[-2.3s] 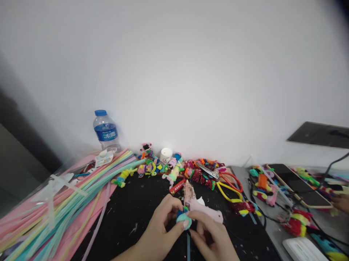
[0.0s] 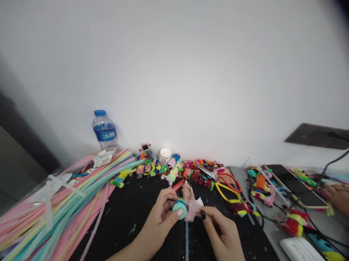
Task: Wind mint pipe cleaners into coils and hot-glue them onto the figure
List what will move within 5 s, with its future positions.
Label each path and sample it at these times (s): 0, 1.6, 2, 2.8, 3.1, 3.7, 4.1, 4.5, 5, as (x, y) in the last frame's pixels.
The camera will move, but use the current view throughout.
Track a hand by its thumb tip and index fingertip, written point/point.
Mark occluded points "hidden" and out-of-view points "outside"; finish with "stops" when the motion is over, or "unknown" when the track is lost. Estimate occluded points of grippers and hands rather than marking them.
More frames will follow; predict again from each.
mint, blue and green pipe cleaner figure: (181, 209) (166, 191) (165, 190) (165, 189) (163, 185) (166, 188) (171, 192) (170, 193) (173, 194)
pink hot glue gun: (193, 207) (193, 207) (193, 207) (193, 207) (193, 207) (193, 207) (193, 210) (197, 207) (211, 208)
mint pipe cleaner: hidden hidden hidden (133, 177) (150, 176) (209, 167) (214, 169) stops
left hand: (181, 210)/(178, 199) (167, 188)/(160, 179) (170, 192)/(162, 177) (166, 187)/(158, 176) (163, 184)/(155, 169) (166, 186)/(153, 169) (173, 195)/(162, 176) (173, 195)/(168, 186) (174, 193)/(175, 186)
right hand: (203, 215)/(198, 216) (180, 193)/(174, 189) (133, 164)/(132, 158) (160, 164)/(156, 168) (180, 170)/(176, 175) (231, 179)/(227, 178) (212, 210)/(201, 196) (206, 217)/(199, 203) (207, 217)/(206, 207)

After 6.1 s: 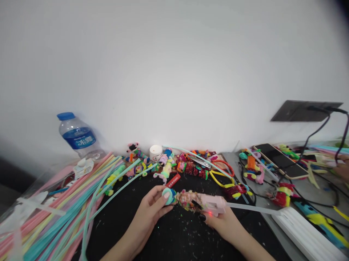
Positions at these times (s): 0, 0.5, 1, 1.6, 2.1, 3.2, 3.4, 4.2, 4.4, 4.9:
right hand: (198, 214)/(194, 198) (198, 213)/(191, 200) (201, 211)/(196, 196) (200, 211)/(193, 198) (201, 210)/(197, 201) (200, 210)/(196, 197) (200, 215)/(198, 211) (202, 214)/(199, 200) (201, 215)/(199, 209) (201, 216)/(197, 199)

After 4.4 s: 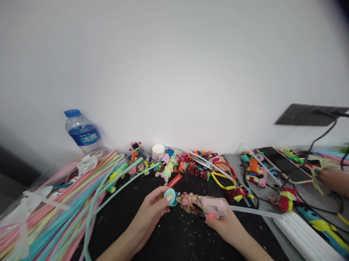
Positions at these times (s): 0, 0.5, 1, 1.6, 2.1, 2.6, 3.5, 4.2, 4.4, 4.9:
mint, blue and green pipe cleaner figure: (171, 197) (171, 196) (171, 197) (172, 198) (173, 199) (174, 200) (174, 203) (174, 205) stops
right hand: (201, 216)/(199, 210) (201, 217)/(197, 200) (201, 215)/(201, 198) (200, 215)/(198, 199) (200, 214)/(193, 198) stops

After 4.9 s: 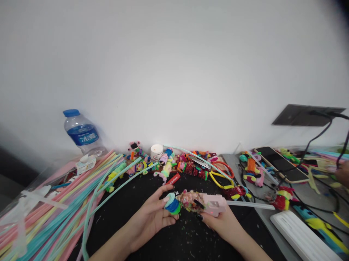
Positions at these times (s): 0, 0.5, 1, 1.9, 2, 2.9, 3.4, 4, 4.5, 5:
mint, blue and green pipe cleaner figure: (173, 205) (174, 207) (166, 193) (162, 189) (163, 189) (162, 193) (160, 187) (160, 189) (164, 190) (169, 193)
pink hot glue gun: (208, 203) (209, 204) (205, 197) (186, 205) stops
mint pipe cleaner: (210, 164) (210, 164) (210, 164) (210, 164) (210, 164) (187, 172) (192, 173) (186, 183) (188, 184) (181, 197)
left hand: (169, 200)/(175, 187) (169, 201)/(176, 187) (164, 190)/(163, 179) (162, 187)/(156, 178) (163, 187)/(157, 179) (162, 187)/(160, 186) (155, 182)/(156, 180) (158, 184)/(159, 182) (163, 186)/(163, 185) (168, 192)/(169, 187)
right hand: (198, 213)/(192, 197) (198, 213)/(192, 198) (199, 204)/(200, 207) (206, 186)/(200, 179) (204, 180)/(198, 173) (211, 178)/(204, 174) (208, 182)/(199, 174) (200, 186)/(191, 185) (201, 188)/(194, 187) (195, 197)/(186, 197)

